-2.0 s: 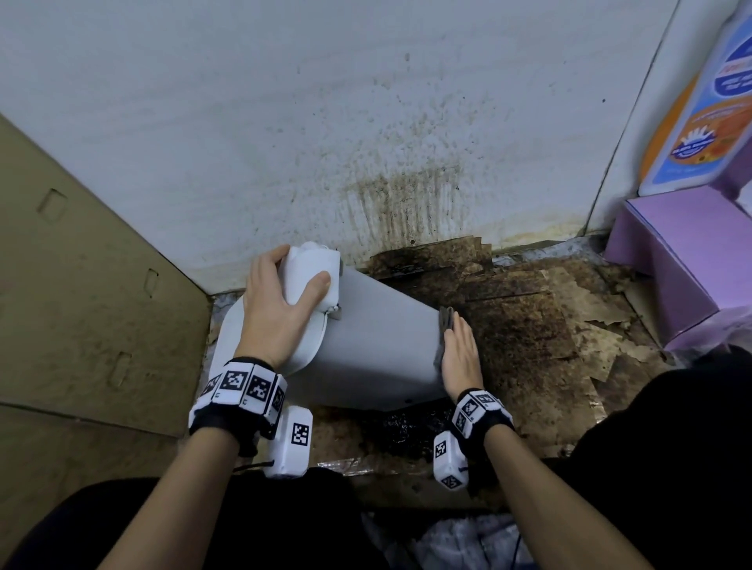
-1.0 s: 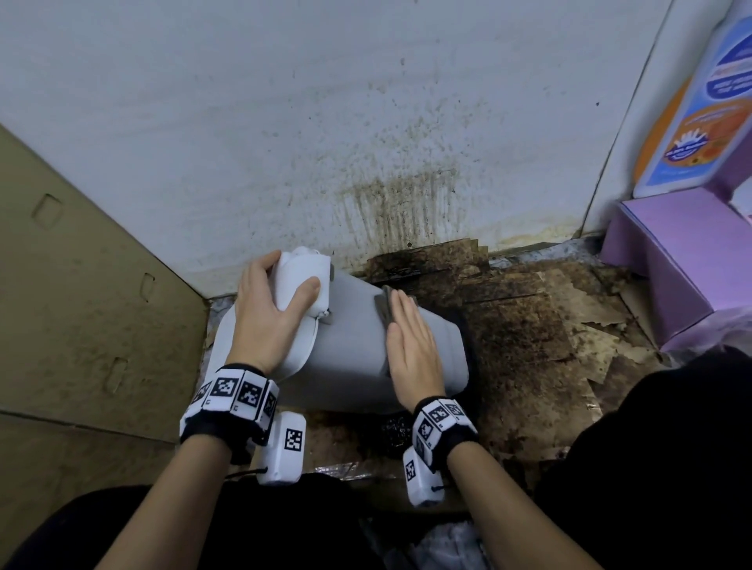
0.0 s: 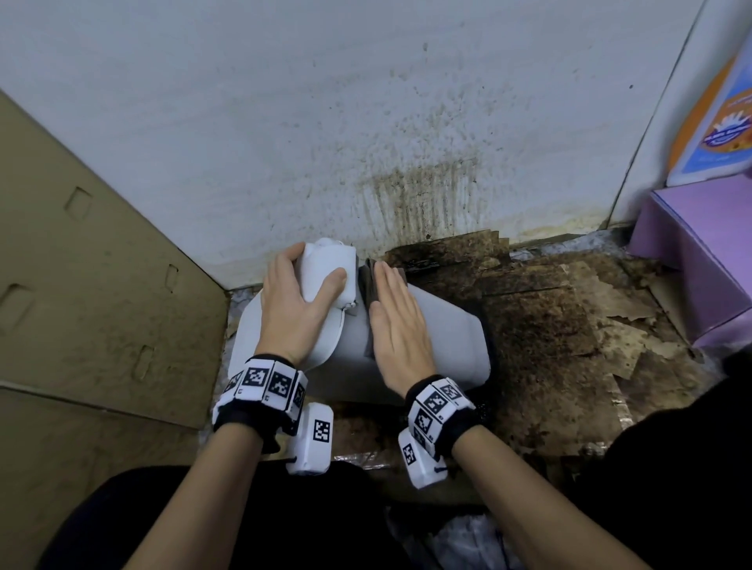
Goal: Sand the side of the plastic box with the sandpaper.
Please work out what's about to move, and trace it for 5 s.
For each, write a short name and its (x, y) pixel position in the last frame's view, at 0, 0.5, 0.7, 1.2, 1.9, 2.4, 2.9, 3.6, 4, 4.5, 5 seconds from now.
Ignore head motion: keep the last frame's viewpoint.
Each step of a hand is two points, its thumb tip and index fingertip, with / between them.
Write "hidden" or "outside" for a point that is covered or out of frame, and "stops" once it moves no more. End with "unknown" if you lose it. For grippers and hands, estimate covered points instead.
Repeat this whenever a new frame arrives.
folded dark sandpaper: (369, 282) (468, 319) (466, 319) (364, 276) (457, 312) (404, 288) (373, 286) (460, 315) (414, 300) (372, 281) (462, 320)
right hand: (379, 302)/(381, 266) (471, 329)/(475, 310) (470, 325)/(477, 310) (374, 283)/(379, 254) (457, 323)/(462, 301) (407, 295)/(413, 268) (384, 300)/(385, 264) (464, 319)/(468, 302) (423, 304)/(426, 279) (383, 305)/(378, 267) (466, 332)/(471, 311)

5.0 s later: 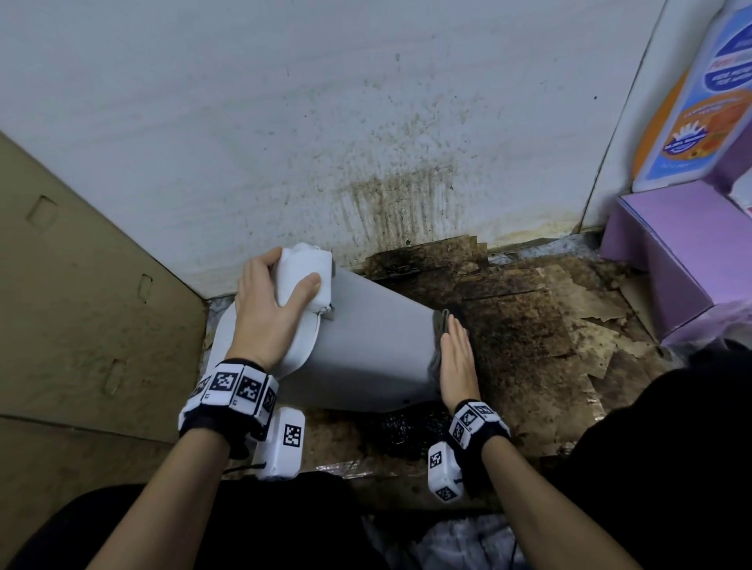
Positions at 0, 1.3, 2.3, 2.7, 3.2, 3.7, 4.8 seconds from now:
grey plastic box with white lid: (338, 335) (340, 335) (342, 338) (332, 335) (350, 343) (417, 342) (402, 352)
folded dark sandpaper: (441, 326) (442, 320) (373, 279) (380, 266) (425, 251) (520, 265) (520, 319)
left hand: (310, 276)/(281, 250) (321, 282)/(291, 252) (339, 279)/(304, 249) (336, 272)/(335, 243) (326, 285)/(320, 253) (316, 328)/(295, 350) (289, 305)/(292, 327)
right hand: (444, 337)/(449, 316) (440, 330)/(447, 309) (387, 275)/(366, 269) (399, 240)/(378, 229) (433, 259)/(435, 228) (523, 270)/(530, 250) (519, 322)/(528, 303)

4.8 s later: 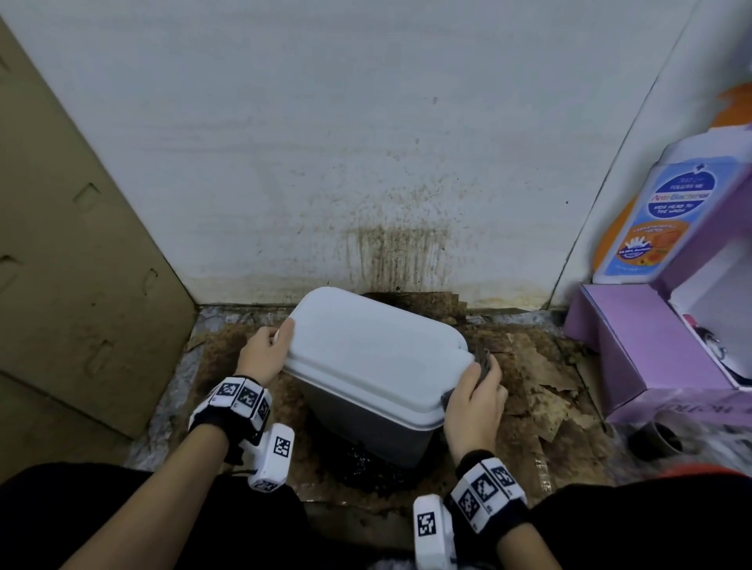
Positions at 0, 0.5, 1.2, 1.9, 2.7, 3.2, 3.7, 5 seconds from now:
grey plastic box with white lid: (378, 374) (372, 373) (380, 367) (385, 369) (388, 372) (378, 374) (354, 368) (334, 365)
folded dark sandpaper: (481, 362) (467, 321) (465, 358) (449, 352) (444, 373) (441, 367) (410, 386) (390, 401)
left hand: (291, 315)/(286, 337) (330, 352)/(325, 361) (351, 349)/(335, 356) (363, 354)/(344, 375) (361, 357)/(351, 346) (366, 350)/(351, 317) (374, 350)/(353, 320) (331, 359)/(316, 318)
right hand: (478, 363)/(489, 351) (466, 322)/(469, 307) (462, 360)/(466, 344) (439, 347)/(443, 333) (440, 377)/(452, 359) (449, 375)/(439, 357) (425, 369)/(408, 359) (390, 407)/(394, 387)

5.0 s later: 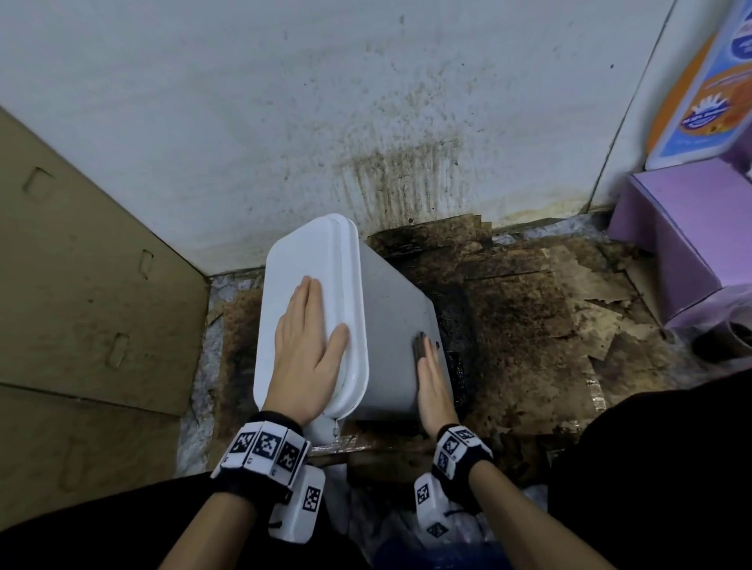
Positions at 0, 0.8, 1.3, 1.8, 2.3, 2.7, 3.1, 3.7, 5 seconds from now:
grey plastic box with white lid: (347, 329) (344, 330) (339, 329) (338, 329) (333, 326) (334, 323) stops
folded dark sandpaper: (419, 349) (361, 332) (420, 353) (405, 346) (342, 298) (349, 286) (411, 315) (353, 287) (369, 307)
left hand: (340, 325)/(315, 279) (327, 327)/(303, 283) (312, 330)/(290, 286) (314, 332)/(292, 286) (308, 332)/(288, 286) (314, 333)/(293, 286) (315, 332)/(295, 285) (313, 332)/(294, 285) (319, 329)/(299, 282)
right hand: (420, 356)/(422, 333) (372, 355)/(366, 318) (424, 362)/(428, 342) (402, 351)/(416, 337) (341, 321)/(347, 289) (350, 282)/(356, 254) (409, 305)/(418, 292) (354, 283)/(362, 260) (369, 298)/(377, 276)

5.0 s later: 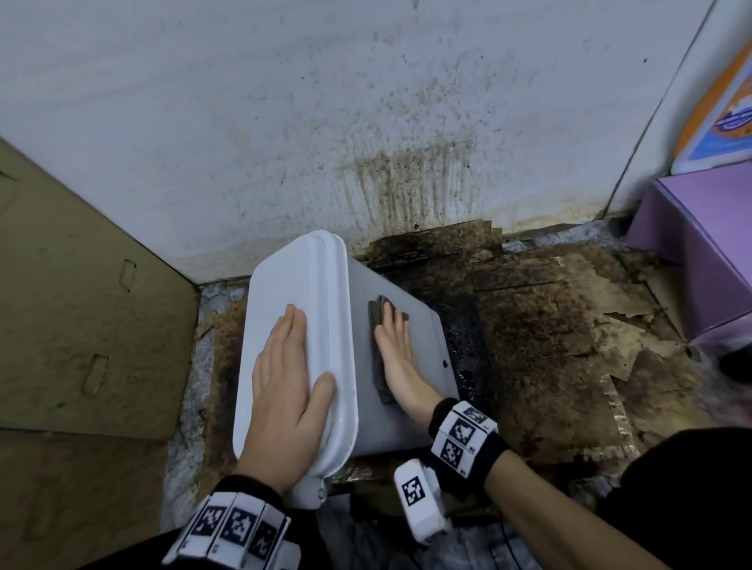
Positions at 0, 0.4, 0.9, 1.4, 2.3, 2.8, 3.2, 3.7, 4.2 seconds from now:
grey plastic box with white lid: (347, 356) (349, 362) (344, 364) (348, 366) (350, 370) (353, 371) (350, 371) (329, 372) (340, 374)
folded dark sandpaper: (378, 333) (361, 318) (424, 371) (364, 377) (439, 386) (424, 389) (385, 345) (365, 377) (352, 378)
right hand: (378, 323)/(386, 296) (363, 348)/(362, 306) (427, 388)/(432, 358) (368, 408)/(367, 359) (435, 397)/(439, 385) (425, 410)/(426, 383) (395, 366)/(390, 337) (380, 355)/(359, 331) (360, 391)/(366, 340)

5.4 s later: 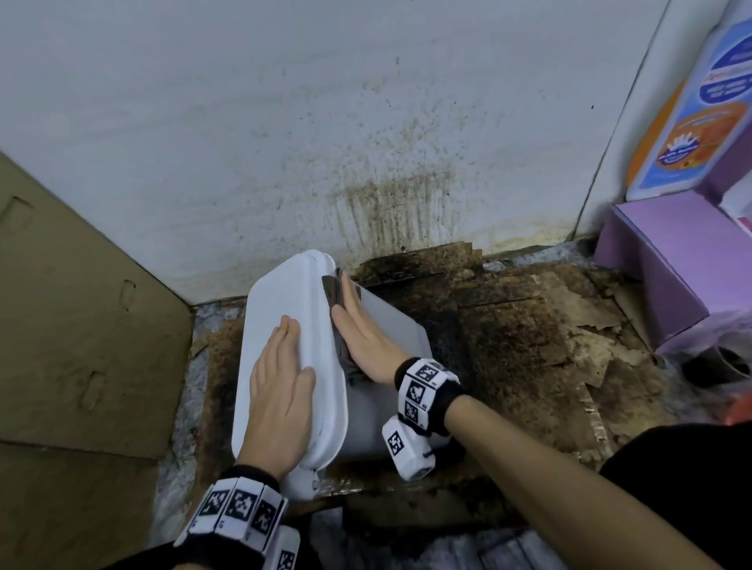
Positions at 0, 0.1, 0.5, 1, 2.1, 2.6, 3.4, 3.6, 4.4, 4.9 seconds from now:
folded dark sandpaper: (335, 300) (345, 308) (385, 334) (409, 351) (420, 381) (390, 375) (426, 389) (416, 391) (400, 386) (363, 369)
left hand: (303, 369)/(292, 320) (304, 369)/(292, 320) (293, 367)/(281, 322) (298, 367)/(285, 322) (312, 367)/(300, 317) (321, 362)/(310, 314) (304, 369)/(292, 320) (303, 368)/(292, 320) (316, 368)/(305, 319) (313, 366)/(302, 318)
right hand: (335, 306)/(345, 274) (344, 312)/(351, 280) (382, 328)/(392, 307) (408, 337)/(417, 323) (421, 385)/(425, 364) (398, 372)/(400, 347) (427, 397)/(432, 375) (416, 396)/(425, 374) (404, 398)/(407, 366) (358, 387)/(366, 348)

